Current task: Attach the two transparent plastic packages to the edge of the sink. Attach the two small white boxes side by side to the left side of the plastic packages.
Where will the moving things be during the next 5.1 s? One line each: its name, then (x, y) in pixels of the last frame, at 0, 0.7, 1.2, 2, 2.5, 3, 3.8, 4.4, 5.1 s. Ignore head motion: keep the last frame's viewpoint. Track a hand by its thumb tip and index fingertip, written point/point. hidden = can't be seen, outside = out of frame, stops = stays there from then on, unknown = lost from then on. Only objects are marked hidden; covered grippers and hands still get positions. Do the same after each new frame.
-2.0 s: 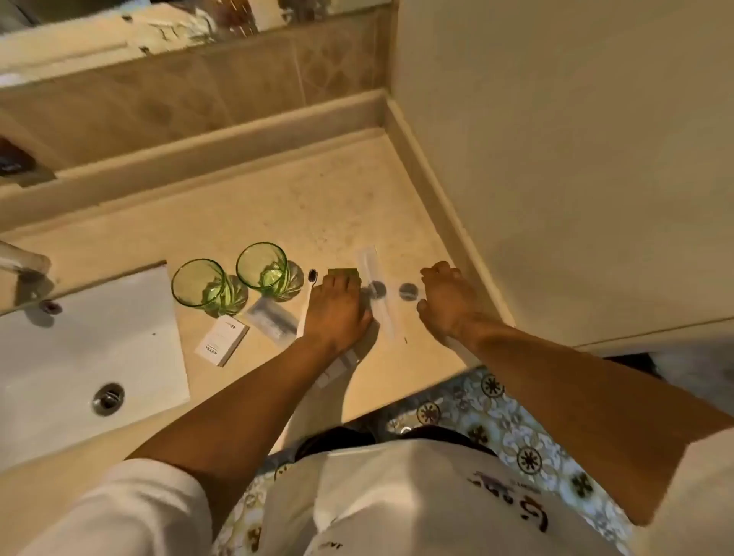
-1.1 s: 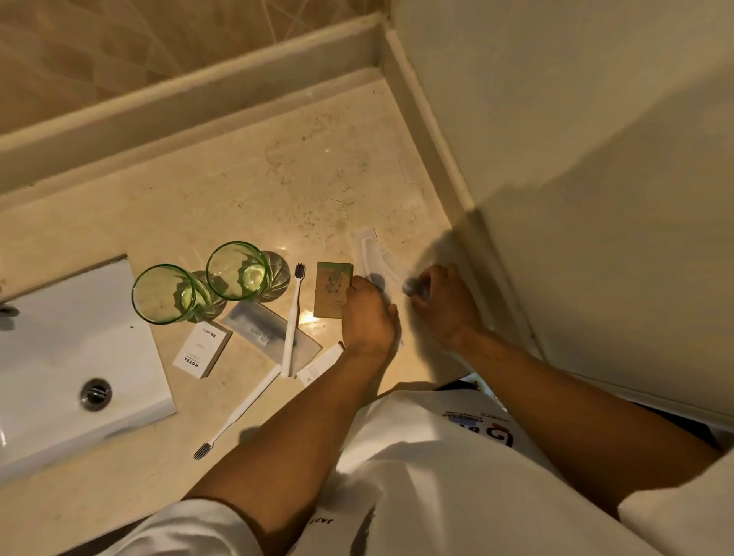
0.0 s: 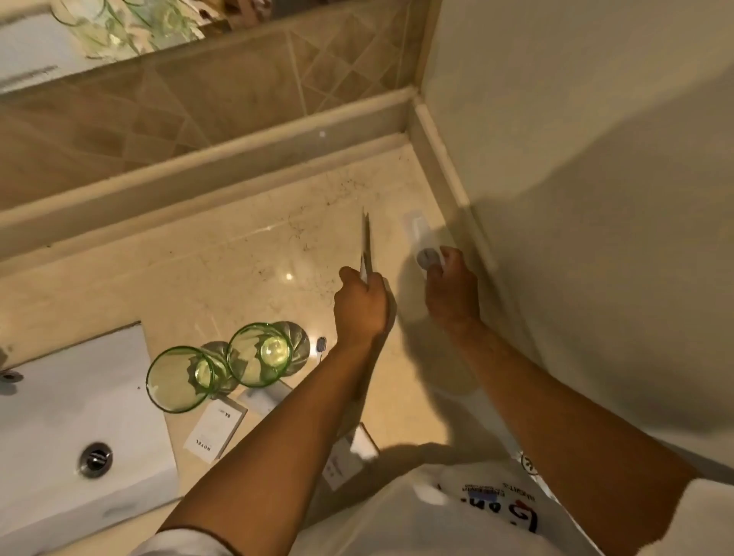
long clear packet with dark round sticker: (366, 264) (361, 198) (362, 202) (376, 193) stops
long clear packet with dark round sticker: (429, 259) (405, 189) (406, 189) (413, 180) stops
small white box with gray stripe: (349, 457) (349, 457) (349, 457) (349, 457) (349, 457) (349, 457) (349, 457) (352, 453) (360, 298)
left hand: (370, 272)/(367, 283) (367, 210)/(359, 197) (373, 231)/(365, 196) (391, 224)/(381, 185) (387, 225)/(380, 186) (384, 219)/(380, 180) (323, 422)/(329, 404) (338, 477)/(336, 462) (357, 317)/(345, 301)
right hand: (431, 255)/(437, 252) (398, 213)/(406, 182) (389, 227)/(404, 184) (383, 199)/(412, 176) (374, 198)/(405, 176) (379, 209)/(399, 178) (364, 386)/(362, 376) (360, 446)/(361, 418) (372, 289)/(383, 265)

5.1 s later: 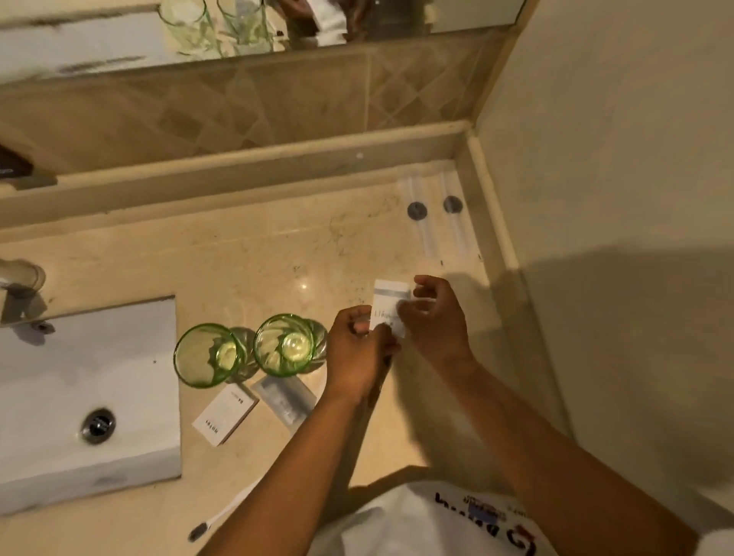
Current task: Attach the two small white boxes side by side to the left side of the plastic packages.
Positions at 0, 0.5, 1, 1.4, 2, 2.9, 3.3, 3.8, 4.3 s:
small white box with gray stripe: (390, 306) (374, 191) stops
small white HOTEL box: (225, 414) (225, 414) (225, 414) (225, 414) (225, 414) (220, 409) (213, 430) (251, 349) (330, 211)
left hand: (386, 323)/(376, 305) (371, 206)/(371, 196) (363, 201)/(374, 191) (364, 201)/(370, 189) (354, 230)/(352, 211) (198, 440)/(178, 421) (204, 462)/(201, 459) (231, 382)/(221, 367) (321, 227)/(310, 218)
right hand: (403, 298)/(416, 278) (386, 210)/(387, 195) (387, 199)/(382, 180) (389, 198)/(386, 180) (380, 240)/(376, 221) (222, 447)/(230, 395) (212, 446)/(209, 407) (250, 328)/(246, 305) (383, 220)/(378, 198)

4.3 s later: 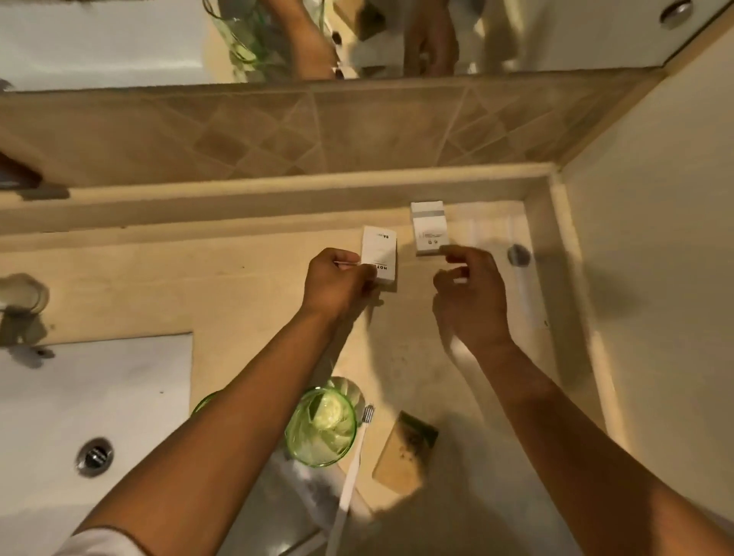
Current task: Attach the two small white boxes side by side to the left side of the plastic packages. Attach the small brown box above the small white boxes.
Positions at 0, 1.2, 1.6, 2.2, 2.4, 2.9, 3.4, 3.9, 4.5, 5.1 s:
small white HOTEL box: (380, 254) (397, 226) (398, 228) (399, 238) stops
small brown box with green edge: (405, 453) (405, 453) (405, 453) (406, 450) (407, 448) (423, 459) (438, 268) (413, 214) stops
left hand: (369, 275)/(358, 264) (399, 238)/(387, 231) (398, 235)/(378, 233) (437, 455)/(433, 502) (385, 505)/(398, 535) (410, 492)/(409, 488) (423, 289)/(426, 267) (396, 232)/(395, 213) (397, 230)/(393, 208) (348, 293)/(343, 272)
right hand: (444, 276)/(441, 248) (427, 243)/(437, 218) (428, 246)/(438, 217) (442, 425)/(437, 397) (426, 460)/(425, 421) (457, 448)/(455, 419) (457, 282)/(467, 258) (435, 226)/(441, 205) (433, 224)/(441, 206) (424, 311)/(417, 294)

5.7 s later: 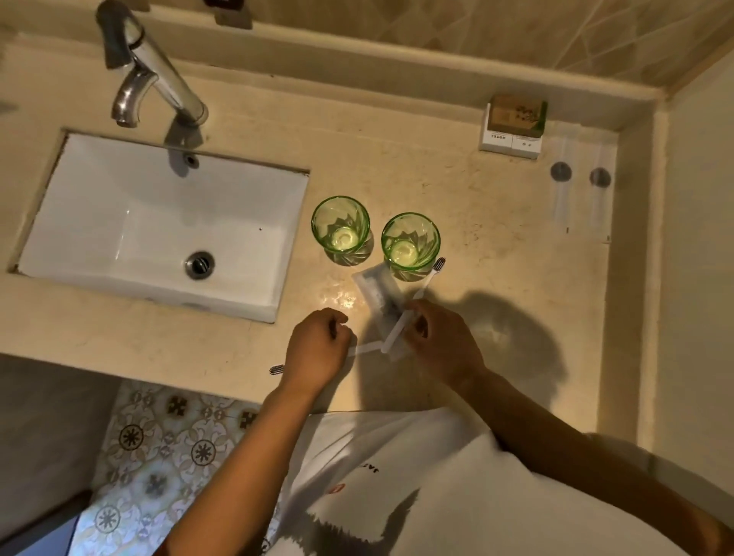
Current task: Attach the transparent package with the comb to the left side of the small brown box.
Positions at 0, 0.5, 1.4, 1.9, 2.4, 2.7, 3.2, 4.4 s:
translucent comb package: (387, 305) (390, 311) (367, 332) (412, 234) (435, 163) (443, 156) stops
left hand: (343, 327)/(349, 322) (369, 305)/(354, 287) (354, 310)/(359, 321) (403, 222)/(406, 224) (431, 151)/(425, 151) (439, 145)/(433, 147) (441, 148)/(436, 121) (447, 148)/(443, 128)
right hand: (403, 324)/(401, 308) (417, 325)/(420, 306) (374, 321)/(382, 328) (422, 222)/(428, 242) (450, 153)/(461, 144) (457, 143)/(462, 136) (455, 148)/(457, 136) (460, 146)/(467, 128)

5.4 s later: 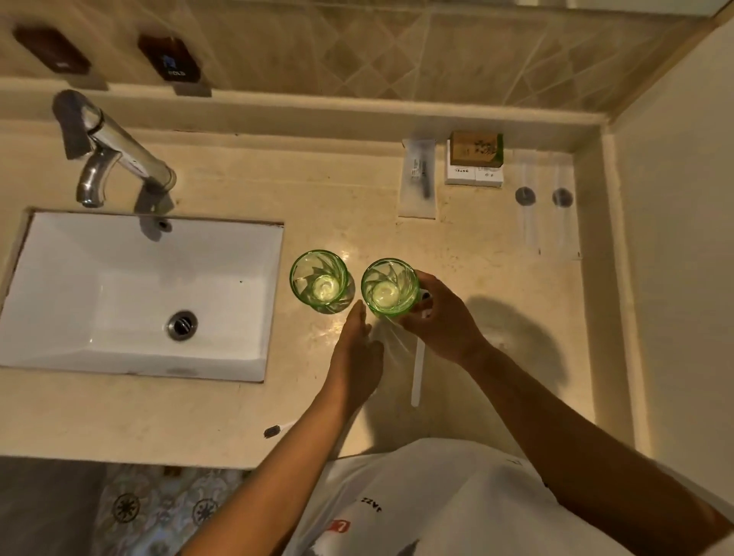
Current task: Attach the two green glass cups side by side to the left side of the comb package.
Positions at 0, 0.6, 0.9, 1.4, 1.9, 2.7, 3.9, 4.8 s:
green glass cup: (390, 288) (399, 241) (382, 151) (376, 135) stops
green glass cup: (320, 280) (320, 280) (320, 280) (320, 280) (320, 280) (320, 280) (313, 236) (315, 138)
left hand: (378, 351)/(382, 293) (390, 278)/(395, 250) (392, 179)/(389, 166) (370, 166)/(377, 142) (366, 171)/(375, 148) (346, 162)/(342, 156) (325, 266)/(305, 228) (324, 171)/(306, 137)
right hand: (394, 318)/(401, 278) (403, 268)/(405, 237) (380, 185)/(393, 154) (366, 162)/(385, 141) (363, 165)/(381, 142) (378, 177)/(389, 154) (325, 261)/(324, 238) (325, 192)/(334, 152)

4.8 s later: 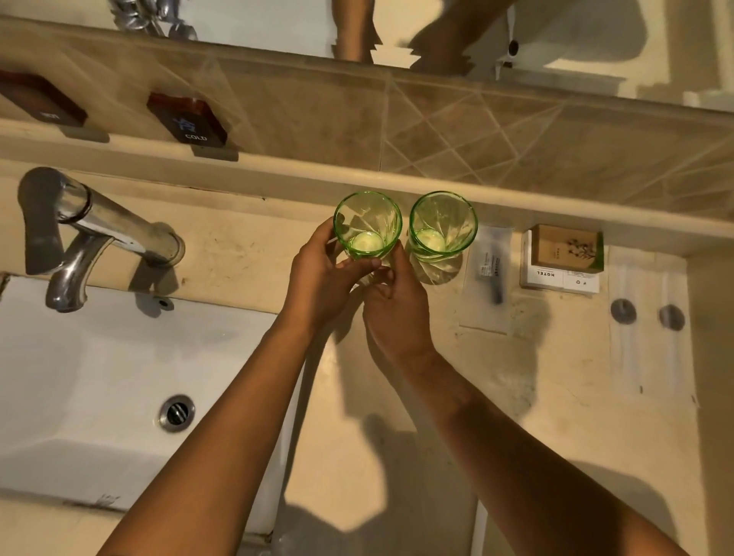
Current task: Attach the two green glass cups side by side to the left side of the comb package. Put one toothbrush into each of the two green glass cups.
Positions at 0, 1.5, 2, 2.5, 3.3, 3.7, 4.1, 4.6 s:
white toothbrush with dark bristles: (481, 522) (481, 522) (481, 514) (476, 506) (472, 498) (448, 520) (440, 370) (480, 190)
left hand: (373, 267)/(356, 224) (363, 544)/(365, 549) outside outside outside outside (437, 417)/(444, 416) (467, 205)/(470, 196)
right hand: (372, 291)/(387, 239) (473, 493)/(472, 486) outside (477, 548)/(487, 534) (476, 514)/(489, 517) (451, 522)/(453, 532) (444, 381)/(444, 389) (505, 177)/(510, 178)

